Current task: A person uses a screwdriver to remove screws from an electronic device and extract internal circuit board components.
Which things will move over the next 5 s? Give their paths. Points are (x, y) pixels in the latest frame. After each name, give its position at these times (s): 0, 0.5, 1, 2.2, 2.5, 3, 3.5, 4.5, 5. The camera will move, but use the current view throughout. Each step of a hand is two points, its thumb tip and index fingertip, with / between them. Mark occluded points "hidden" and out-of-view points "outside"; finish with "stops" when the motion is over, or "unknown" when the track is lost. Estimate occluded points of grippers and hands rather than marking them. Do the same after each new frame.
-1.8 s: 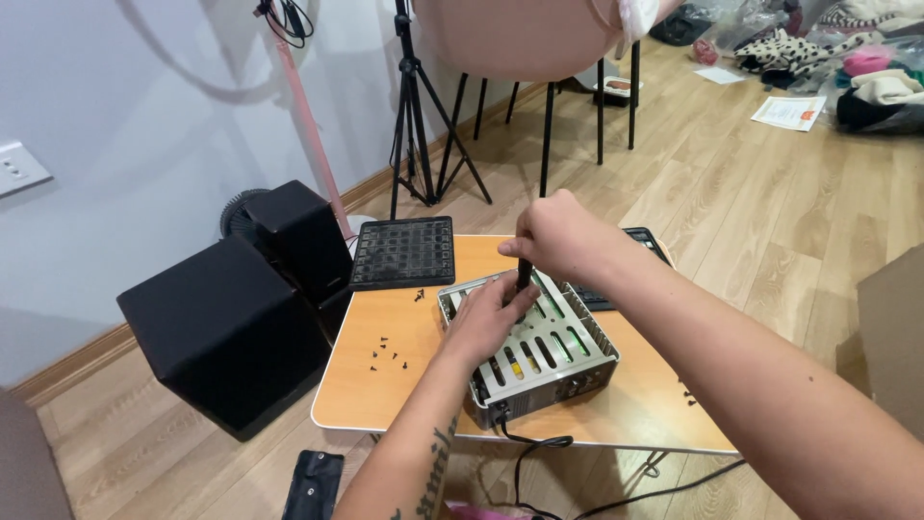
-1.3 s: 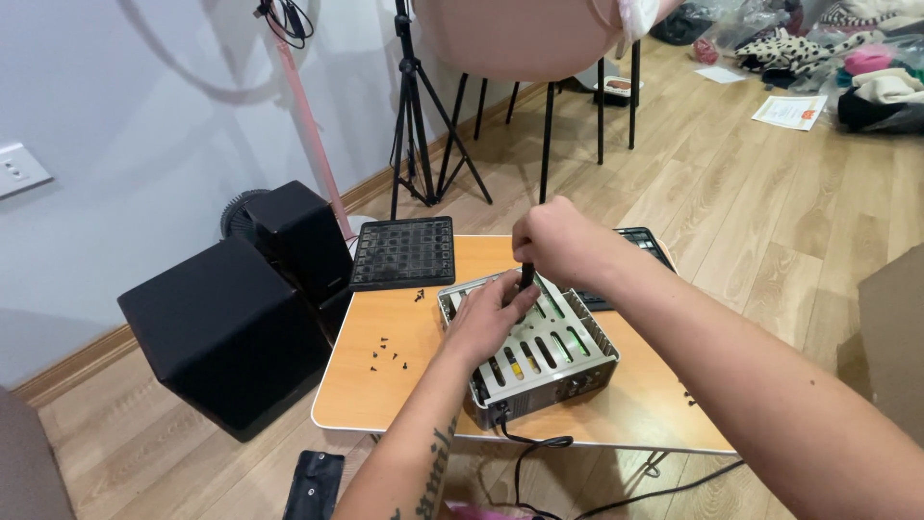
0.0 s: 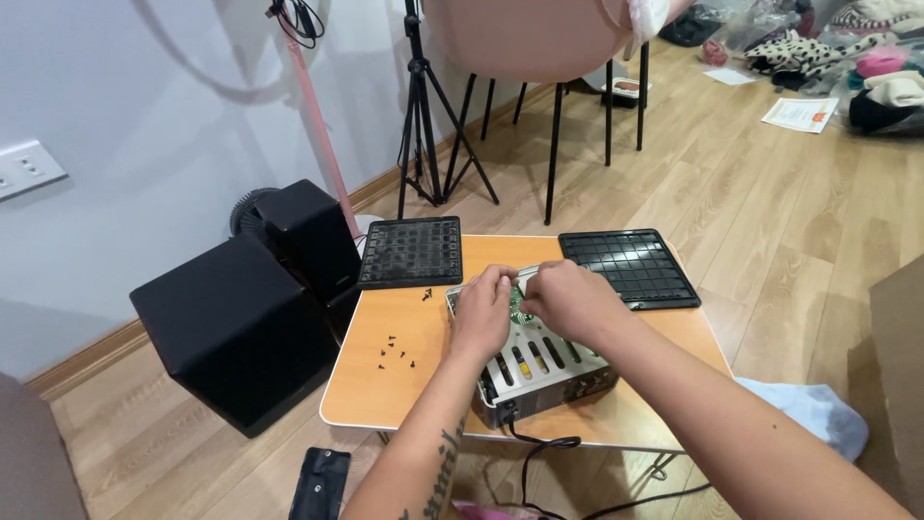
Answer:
metal amplifier unit with power cord: (534, 355) (535, 357) (534, 358) (534, 342) (534, 342) (534, 342) (529, 343) (539, 340) (527, 331)
black-handled screwdriver: hidden hidden hidden (704, 413) outside (720, 511) (736, 363) (644, 331) (644, 331)
left hand: (503, 281)/(515, 279) (504, 285)/(517, 279) (501, 285)/(516, 278) (419, 300)/(414, 304) (398, 311)/(388, 315) (412, 295)/(408, 294) (483, 387)/(459, 355) (470, 384)/(462, 342) (456, 381)/(451, 339)
right hand: (529, 306)/(533, 306) (539, 320)/(540, 316) (533, 314)/(534, 311) (720, 369)/(705, 333) (787, 502)/(761, 478) (703, 464)/(680, 444) (801, 337)/(784, 342) (776, 315)/(774, 308) (813, 429)/(793, 426)

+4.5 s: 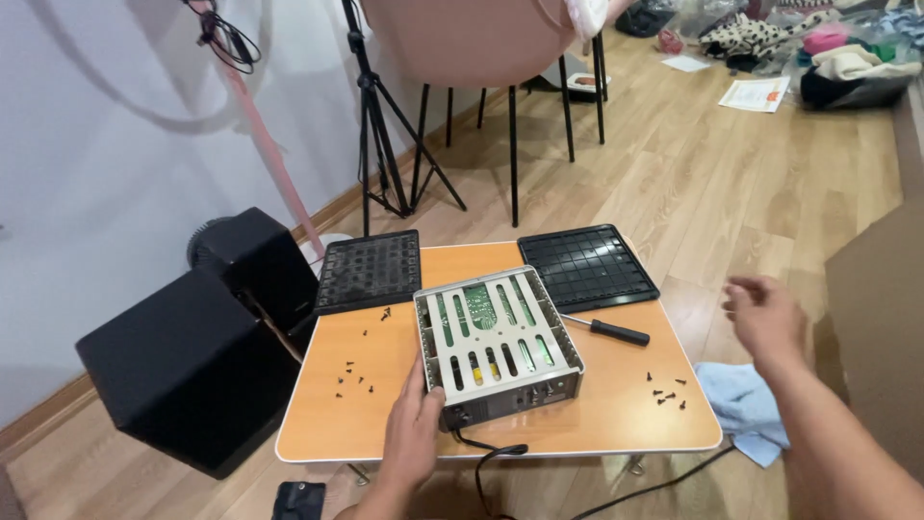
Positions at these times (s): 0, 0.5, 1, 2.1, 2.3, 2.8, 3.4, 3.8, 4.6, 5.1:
metal amplifier unit with power cord: (497, 345) (485, 337) (492, 348) (487, 334) (485, 341) (497, 351) (491, 317) stops
black-handled screwdriver: (602, 328) (602, 328) (602, 328) (601, 354) (602, 351) (605, 334) (588, 247) (585, 251) (577, 193) (563, 194)
left hand: (434, 396)/(425, 353) (420, 394)/(415, 352) (417, 404)/(405, 359) (449, 404)/(410, 368) (439, 394)/(407, 363) (434, 332)/(419, 340) (475, 334)/(506, 339) (495, 296)/(522, 287) (513, 292)/(519, 280) (505, 297)/(518, 291)
right hand: (734, 297)/(733, 290) (783, 406)/(765, 403) (797, 401)/(806, 403) (572, 372)/(582, 362) (567, 366)/(581, 364) (562, 397)/(581, 315) (564, 332)/(584, 281) (560, 335)/(581, 277) (572, 154)/(583, 171) (553, 194)/(579, 151)

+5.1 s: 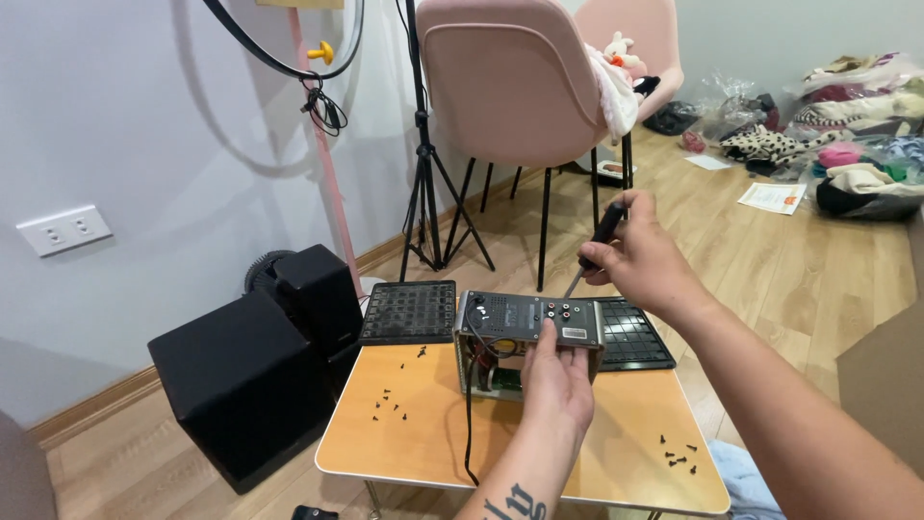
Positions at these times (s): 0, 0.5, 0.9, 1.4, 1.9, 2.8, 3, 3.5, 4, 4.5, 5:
black-handled screwdriver: (598, 246) (576, 251) (580, 252) (574, 256) (571, 270) stops
right hand: (590, 245)/(612, 215) (570, 258)/(585, 218) (573, 261)/(588, 220) (565, 266)/(584, 219) (570, 272)/(576, 241) (573, 235)/(558, 232) (566, 240)/(564, 240) (570, 237)/(563, 236) (576, 234)/(564, 232) (570, 236)/(567, 238) (578, 234)/(568, 231)

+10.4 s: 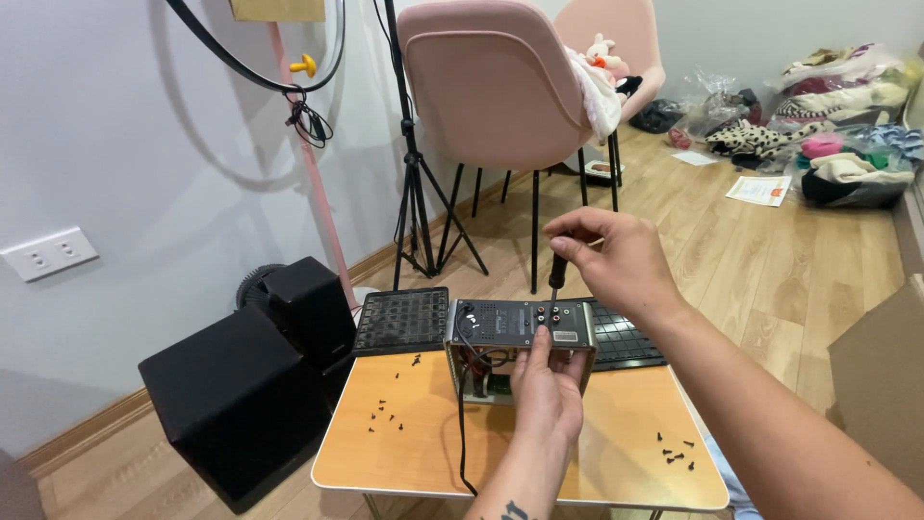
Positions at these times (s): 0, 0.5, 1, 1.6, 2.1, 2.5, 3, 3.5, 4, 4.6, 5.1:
black-handled screwdriver: (557, 273) (577, 259) (652, 328) (657, 342) (647, 329) (648, 330) (644, 323) (649, 330) (650, 331) (648, 336) (647, 340)
right hand: (558, 246)/(549, 233) (561, 263)/(557, 262) (556, 313)/(566, 310) (556, 312)/(562, 313) (560, 319)/(557, 320) (560, 326)/(553, 317) (561, 323)/(553, 318) (562, 321)/(552, 310) (563, 322)/(555, 304) (559, 327)/(556, 312) (552, 321)/(560, 313)

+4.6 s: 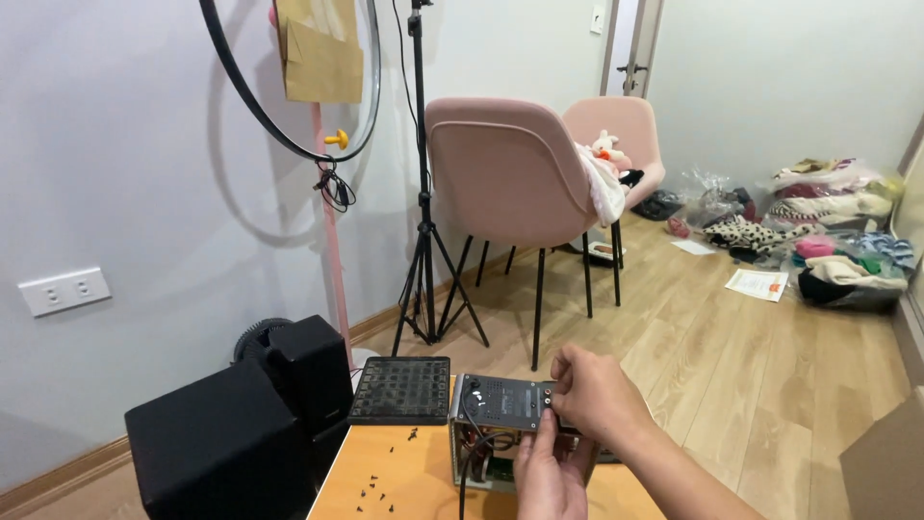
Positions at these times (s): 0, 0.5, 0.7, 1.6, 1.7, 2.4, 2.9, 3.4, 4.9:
black-handled screwdriver: (652, 418) (651, 422) (652, 426) outside outside (637, 346) (577, 337) (561, 346) (547, 350)
right hand: (564, 400)/(561, 385) (557, 394)/(565, 386) (559, 393)/(561, 395) (614, 474)/(619, 472) (605, 475)/(609, 475) (632, 362)/(637, 340) (572, 334)/(584, 296) (554, 352)/(565, 309) (551, 328)/(546, 313)

